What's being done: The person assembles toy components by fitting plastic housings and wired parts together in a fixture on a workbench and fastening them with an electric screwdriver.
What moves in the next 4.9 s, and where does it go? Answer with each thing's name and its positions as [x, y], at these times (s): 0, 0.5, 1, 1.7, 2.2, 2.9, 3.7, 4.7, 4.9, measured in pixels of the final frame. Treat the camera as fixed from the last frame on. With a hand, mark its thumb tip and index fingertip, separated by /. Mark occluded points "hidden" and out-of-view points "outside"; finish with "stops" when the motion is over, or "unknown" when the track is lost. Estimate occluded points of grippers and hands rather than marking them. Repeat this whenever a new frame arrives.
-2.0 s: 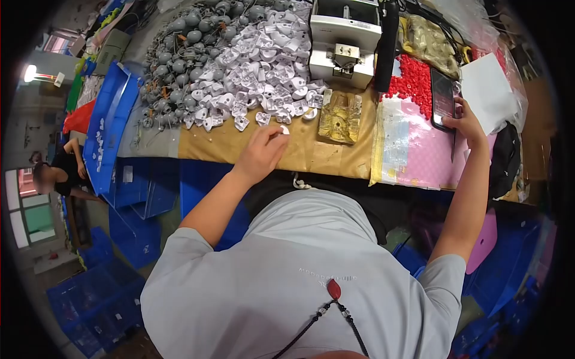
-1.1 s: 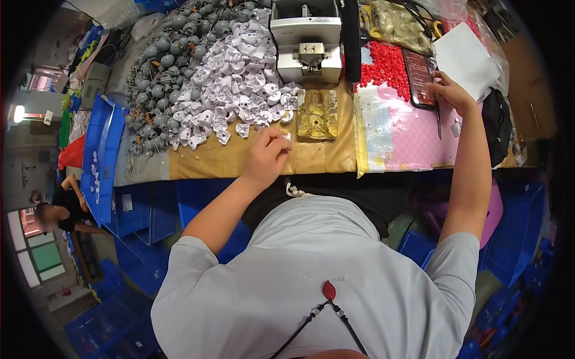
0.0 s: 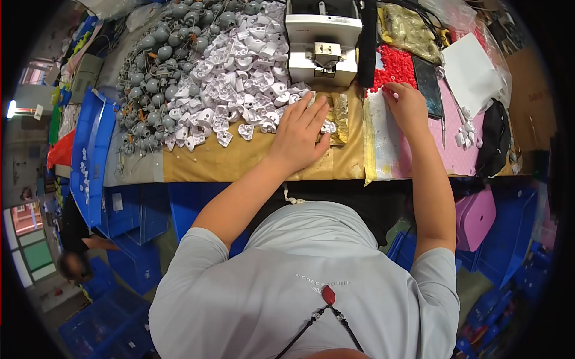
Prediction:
white plastic housing: [328, 127] [327, 126] [328, 126] [324, 125] [324, 125] [326, 126] [341, 128] [323, 124] [322, 124]
gray wired two-ball part: hidden hidden hidden hidden hidden [196, 4] [315, 186] [312, 162] [314, 161]
small red plastic insert: hidden [389, 93] [377, 103] [349, 115] [327, 126] [328, 126] [341, 127] hidden hidden
left hand: [326, 133]/[326, 109] [326, 134]/[322, 104] [326, 134]/[323, 104] [325, 135]/[324, 104] [301, 117]/[304, 86] [162, 5]/[173, 5] [329, 180]/[333, 173] [322, 171]/[316, 148] [319, 167]/[315, 148]
right hand: [387, 92]/[389, 86] [392, 98]/[391, 92] [375, 105]/[376, 97] [333, 134]/[329, 124] [332, 132]/[332, 119] [336, 129]/[338, 118] [343, 162]/[345, 147] [328, 131]/[327, 126] [327, 131]/[328, 126]

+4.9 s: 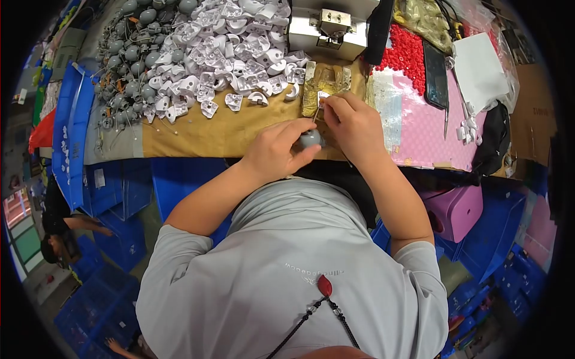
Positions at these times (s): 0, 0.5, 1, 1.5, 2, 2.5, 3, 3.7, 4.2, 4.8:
black electric screwdriver: [380, 27] [380, 27] [380, 27] [380, 27] [380, 27] [380, 27] [380, 27] [388, 18] [391, 25] [386, 21]
left hand: [315, 147]/[312, 125] [315, 111]/[319, 93] [320, 112]/[321, 108] [320, 112]/[323, 107] [324, 120]/[321, 109] [320, 118]/[320, 109] [339, 102]/[336, 89] [326, 104]/[335, 89] [328, 103]/[336, 87] [326, 103]/[331, 85]
right hand: [327, 107]/[328, 102] [333, 113]/[328, 104] [367, 118]/[368, 102] [360, 92]/[364, 73] [338, 101]/[329, 78] [336, 100]/[323, 78] [344, 100]/[346, 75] [391, 21]/outside outside outside

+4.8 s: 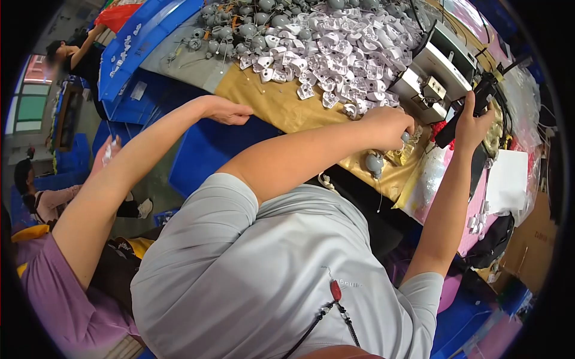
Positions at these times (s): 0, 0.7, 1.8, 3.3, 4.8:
black electric screwdriver: [465, 109] [465, 109] [499, 140] [472, 135] [471, 112]
left hand: [397, 143]/[406, 133] [397, 145]/[405, 134] [396, 144]/[402, 130] [397, 152]/[407, 133] [398, 161]/[410, 139]
right hand: [470, 90]/[483, 97] [470, 91]/[479, 98] [520, 142]/[505, 122] [470, 183]/[460, 115] [427, 143]/[433, 137]

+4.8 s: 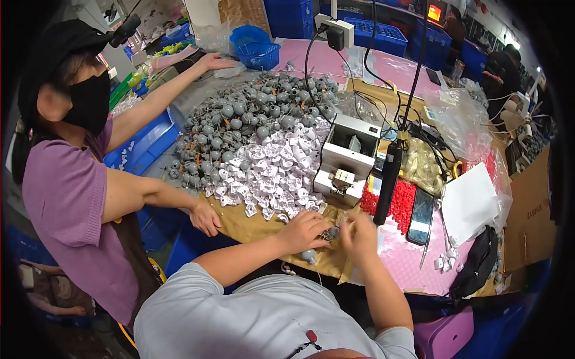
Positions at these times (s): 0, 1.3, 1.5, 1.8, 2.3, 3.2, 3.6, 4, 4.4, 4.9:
white plastic housing: [323, 236] [328, 233] [328, 233] [321, 230] [234, 260] hidden hidden hidden hidden hidden
gray wired two-ball part: [309, 254] [313, 252] [312, 252] [311, 251] [216, 264] hidden hidden hidden hidden hidden
white plastic housing: hidden hidden hidden hidden hidden [265, 212] [252, 218] [266, 227] [325, 237] [325, 232]
left hand: [326, 245]/[330, 225] [329, 240]/[333, 224] [329, 240]/[333, 225] [324, 236]/[321, 224] [233, 260]/[237, 255] [264, 223]/[264, 212] [258, 224]/[258, 215] [265, 231]/[265, 229] [322, 242]/[332, 226] [322, 238]/[324, 214]
right hand: [344, 224]/[348, 217] [361, 218]/[358, 218] [364, 217]/[361, 217] [359, 224]/[357, 218] [359, 221]/[356, 219] [352, 220]/[357, 207] [359, 216]/[365, 207] [363, 216]/[367, 214] [355, 224]/[359, 223] [327, 236]/[329, 232]

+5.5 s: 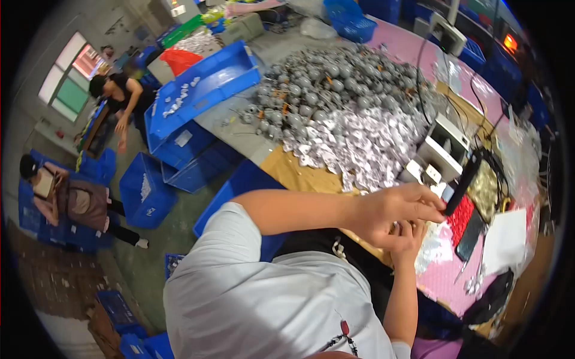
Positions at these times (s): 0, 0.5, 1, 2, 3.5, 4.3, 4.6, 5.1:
white plastic housing: [400, 221] [400, 220] [401, 220] [400, 219] [398, 223] [394, 233] [393, 236] [391, 240]
left hand: [406, 246]/[439, 219] [319, 331]/[442, 342] [333, 224]/[463, 229] [369, 203]/[454, 163] [369, 32]/[368, 29] [375, 43]/[372, 47] [379, 49]/[376, 53] [374, 49]/[377, 50]
right hand: [398, 224]/[400, 217] [401, 226]/[404, 222] [399, 227]/[404, 221] [400, 226]/[403, 221] [395, 229]/[403, 220] [387, 243]/[396, 234] [388, 241]/[397, 230] [389, 244]/[395, 234]

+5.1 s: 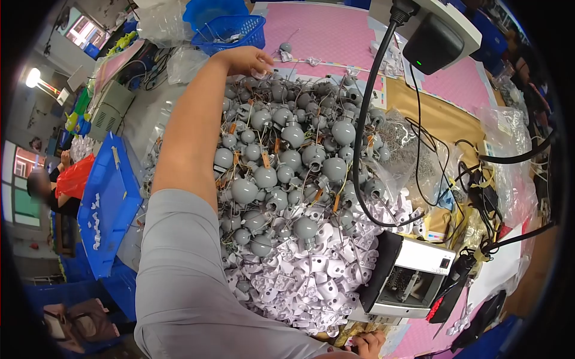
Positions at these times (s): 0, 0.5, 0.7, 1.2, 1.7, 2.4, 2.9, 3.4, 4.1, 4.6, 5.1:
small gray wired ball: [285, 49] [285, 49] [285, 49] [285, 49] [285, 49] [285, 49] [257, 71] hidden hidden hidden hidden
left hand: [266, 72]/[273, 66] [265, 26]/[276, 48] [293, 42]/[285, 48] [254, 109]/[251, 106] [205, 157]/[203, 154] [249, 75]/[255, 67] [246, 61]/[246, 61] [329, 81]/[326, 68] [314, 102]/[322, 98] [165, 207]/[195, 172] [345, 136]/[352, 106]

